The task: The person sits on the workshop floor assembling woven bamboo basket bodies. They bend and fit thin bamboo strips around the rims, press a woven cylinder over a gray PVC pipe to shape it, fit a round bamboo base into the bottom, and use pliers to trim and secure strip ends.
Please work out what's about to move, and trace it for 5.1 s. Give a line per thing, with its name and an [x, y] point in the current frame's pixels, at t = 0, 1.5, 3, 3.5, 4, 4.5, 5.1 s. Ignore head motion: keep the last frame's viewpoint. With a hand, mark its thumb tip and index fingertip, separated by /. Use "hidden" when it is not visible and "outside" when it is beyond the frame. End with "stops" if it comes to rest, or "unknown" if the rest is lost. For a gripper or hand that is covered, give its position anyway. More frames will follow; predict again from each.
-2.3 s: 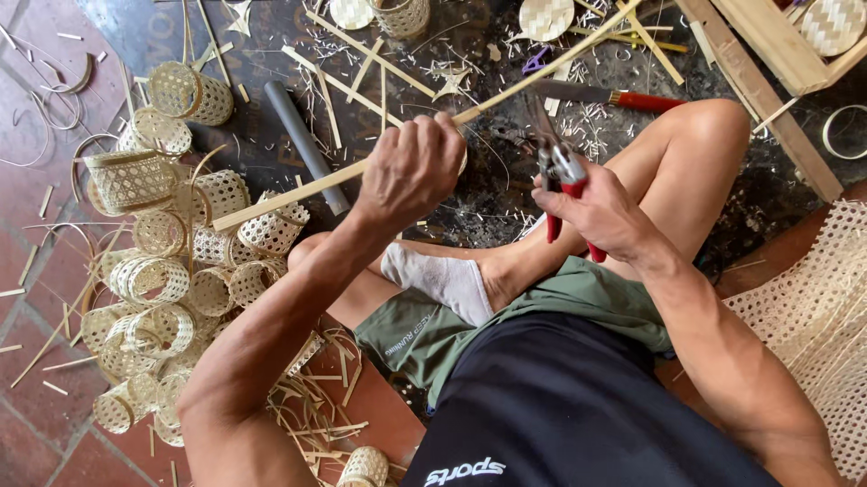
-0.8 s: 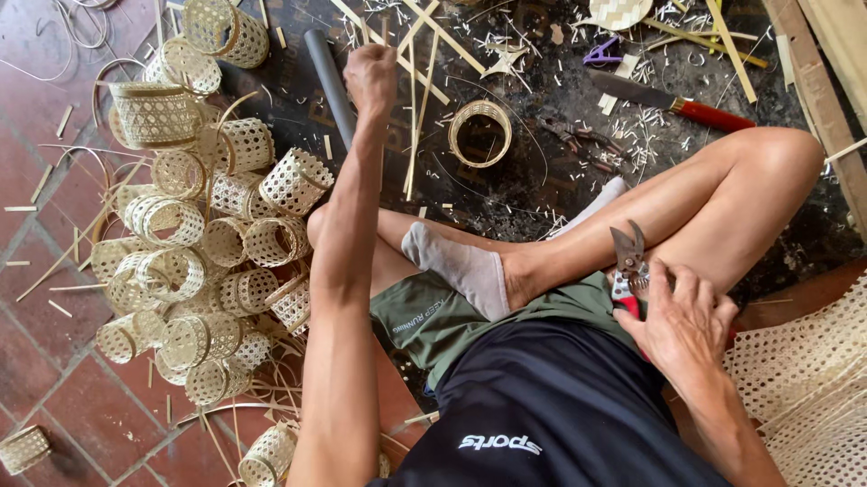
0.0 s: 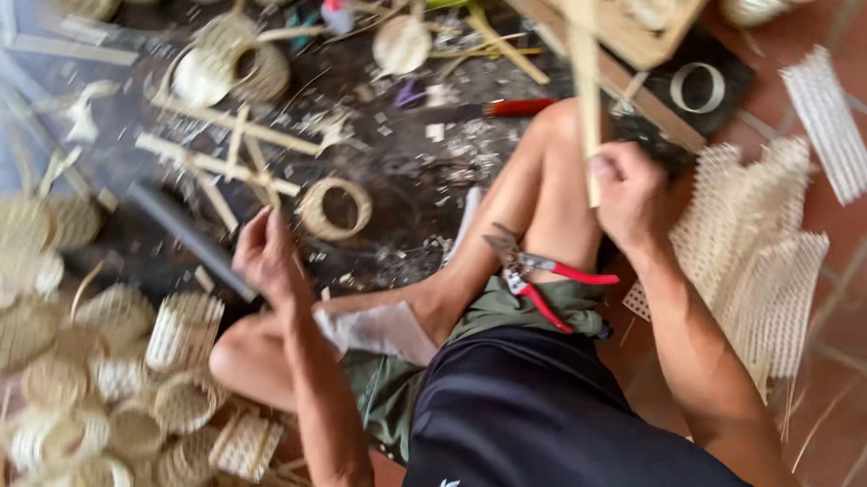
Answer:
long flat bamboo strip: [585, 88] [615, 87] stops
thin curved bamboo strip: [266, 183] [415, 222] [348, 226] [334, 273] [325, 286] [310, 300] [339, 297]
dark metal pliers: hidden hidden [404, 222] [417, 209] [423, 225] [434, 260] [452, 264]
left hand: [275, 215]/[275, 211] [367, 279]/[363, 271] [333, 218]/[340, 204] [345, 233]/[342, 222] [355, 253]/[345, 245] [370, 282]/[355, 275] [376, 302]/[365, 296]
right hand: [599, 164]/[600, 156] [440, 153]/[428, 164] [427, 262]/[378, 245] [430, 221]/[416, 214] [427, 237]/[420, 231] [444, 269]/[432, 263] [452, 287]/[447, 283]

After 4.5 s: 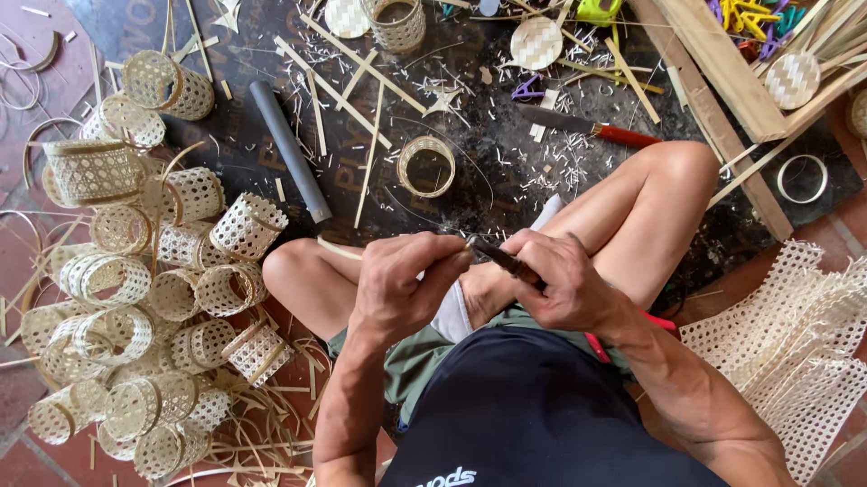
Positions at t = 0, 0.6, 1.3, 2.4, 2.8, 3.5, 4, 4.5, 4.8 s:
thin curved bamboo strip: [386, 254] [409, 262] [389, 246] [389, 241] [386, 242] [385, 234] [387, 236] [389, 251] [382, 250]
dark metal pliers: [508, 262] [516, 273] [510, 266] [483, 224] [485, 221] [497, 236] [490, 227] [488, 229] [496, 252]
left hand: [469, 257]/[461, 245] [473, 276]/[466, 267] [473, 262]/[465, 256] [434, 215]/[437, 200] [445, 215]/[443, 201] [458, 236]/[451, 227] [452, 225]/[447, 210] [454, 229]/[450, 216] [453, 252]/[448, 239]
right hand: [524, 273]/[519, 263] [527, 292]/[528, 286] [525, 285]/[528, 280] [510, 241]/[506, 223] [518, 237]/[512, 225] [524, 258]/[520, 252] [514, 245]/[509, 232] [519, 244]/[517, 238] [515, 273]/[506, 263]

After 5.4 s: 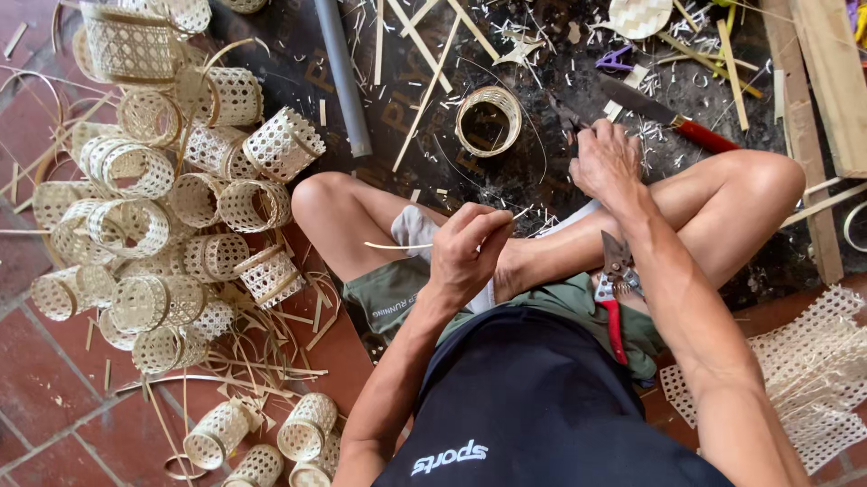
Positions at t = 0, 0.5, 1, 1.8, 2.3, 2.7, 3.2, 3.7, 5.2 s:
thin curved bamboo strip: [436, 243] [556, 176] [614, 57] [577, 89] stops
dark metal pliers: [569, 122] [579, 139] stops
woven bamboo basket cylinder: [488, 122] [488, 122] [488, 122] [488, 122] [538, 103] [503, 159] [503, 159] [505, 166] [519, 182]
round woven bamboo base: [639, 14] [639, 14] [639, 14] outside [667, 27] [500, 154] [503, 164] [502, 170] [515, 185]
left hand: [511, 228]/[508, 217] [519, 181]/[514, 173] [410, 91]/[401, 100] [445, 153]/[452, 145] [529, 101]/[531, 104] [481, 192]/[484, 182] [490, 170]/[484, 163] [488, 171]/[488, 166] [494, 180]/[491, 169]
right hand: [575, 154]/[583, 137] [654, 146]/[632, 160] [704, 79]/[684, 83] [610, 24]/outside [688, 29]/[692, 17] [540, 156]/[539, 154] [534, 168]/[533, 162] [515, 171]/[528, 168] [517, 195]/[513, 179]

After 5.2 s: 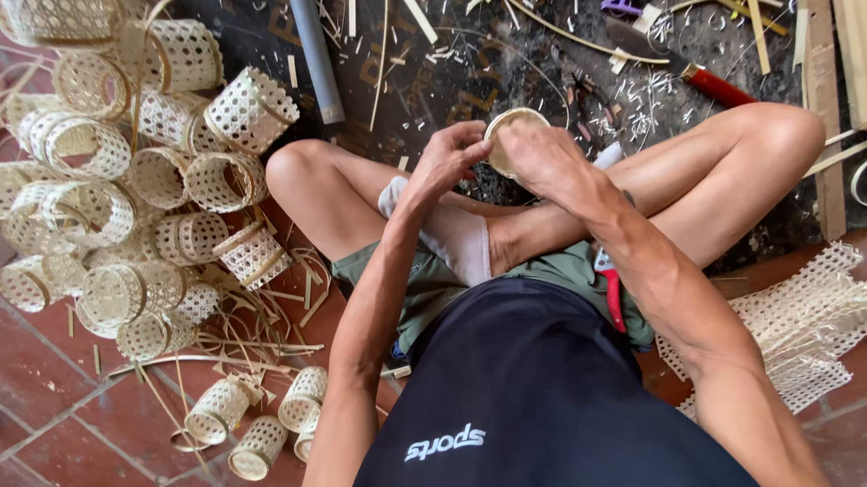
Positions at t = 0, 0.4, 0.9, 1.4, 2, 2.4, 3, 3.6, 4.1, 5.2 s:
woven bamboo basket cylinder: [515, 142] [521, 138] [517, 144] [502, 182] [490, 166] [490, 166] [497, 143] [493, 146] [493, 137] [491, 135]
round woven bamboo base: [512, 146] [520, 139] [519, 145] [502, 183] [491, 171] [491, 170] [495, 140] [491, 142] [492, 120] [492, 135]
left hand: [488, 140]/[484, 127] [495, 150]/[495, 134] [491, 155]/[484, 156] [462, 152]/[466, 144] [475, 151]/[471, 132] [478, 150]/[475, 133] [469, 151]/[468, 132] [471, 151]/[453, 108] [474, 159]/[467, 146] [476, 114]/[472, 106]
right hand: [513, 156]/[508, 138] [506, 159]/[507, 150] [554, 129]/[549, 112] [531, 154]/[525, 132] [494, 146]/[519, 146] [495, 143]/[519, 145] [533, 136]/[534, 128] [522, 146]/[527, 137] [524, 148]/[531, 140] [504, 113]/[521, 115]

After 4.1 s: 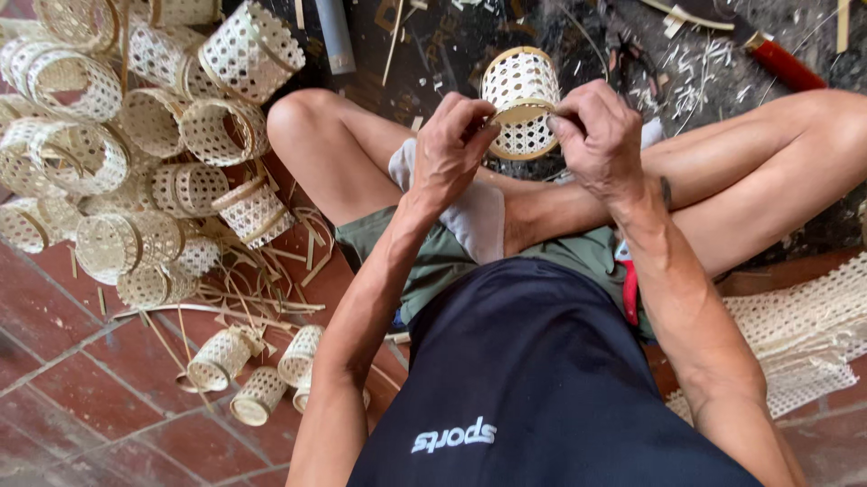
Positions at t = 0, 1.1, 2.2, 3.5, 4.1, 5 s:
round woven bamboo base: [520, 81] [518, 98] [519, 111] [527, 82] [527, 94] [526, 113]
left hand: [495, 126]/[489, 110] [502, 72]/[498, 62] [490, 115]/[481, 113] [502, 133]/[496, 113] [498, 102]/[494, 78] [492, 71]/[506, 66]
right hand: [553, 117]/[562, 108] [535, 73]/[554, 76] [550, 118]/[558, 114] [528, 117]/[517, 111] [517, 103]/[507, 92] [546, 87]/[537, 56]

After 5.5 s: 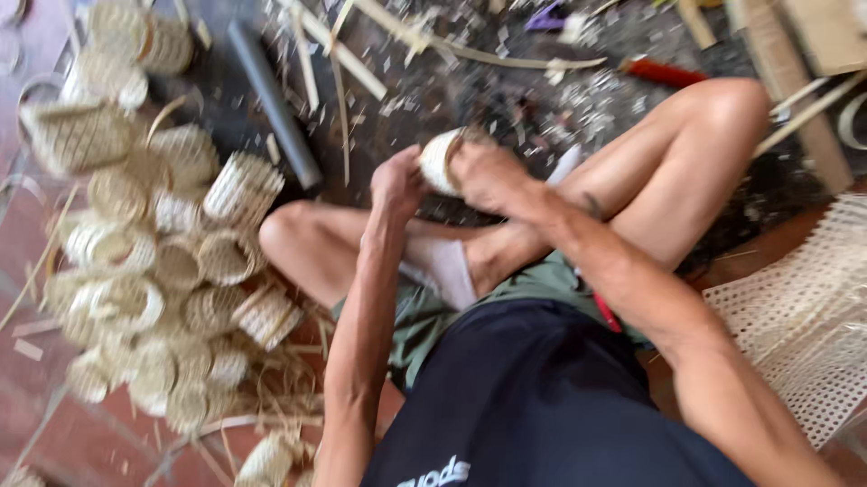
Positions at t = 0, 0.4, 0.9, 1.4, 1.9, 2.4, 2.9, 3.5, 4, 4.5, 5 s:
round woven bamboo base: hidden hidden hidden hidden hidden hidden hidden [437, 149] [442, 160] [451, 165] [453, 160]
left hand: [419, 144]/[433, 139] [424, 141]/[438, 142] [423, 139]/[440, 138] [420, 142]/[428, 137] [431, 143]/[441, 142] [425, 142]/[435, 138] [419, 140]/[433, 136] [401, 124]/[415, 108] [405, 124]/[415, 134] [424, 165]/[425, 161] [428, 163]/[430, 164]
right hand: [467, 187]/[461, 176] [449, 194]/[442, 184] [460, 191]/[451, 186] [456, 185]/[439, 171] [460, 193]/[443, 182] [449, 196]/[437, 183] [448, 192]/[439, 174] [491, 155]/[489, 121] [470, 169]/[468, 161] [493, 158]/[491, 156] [487, 155]/[488, 154]

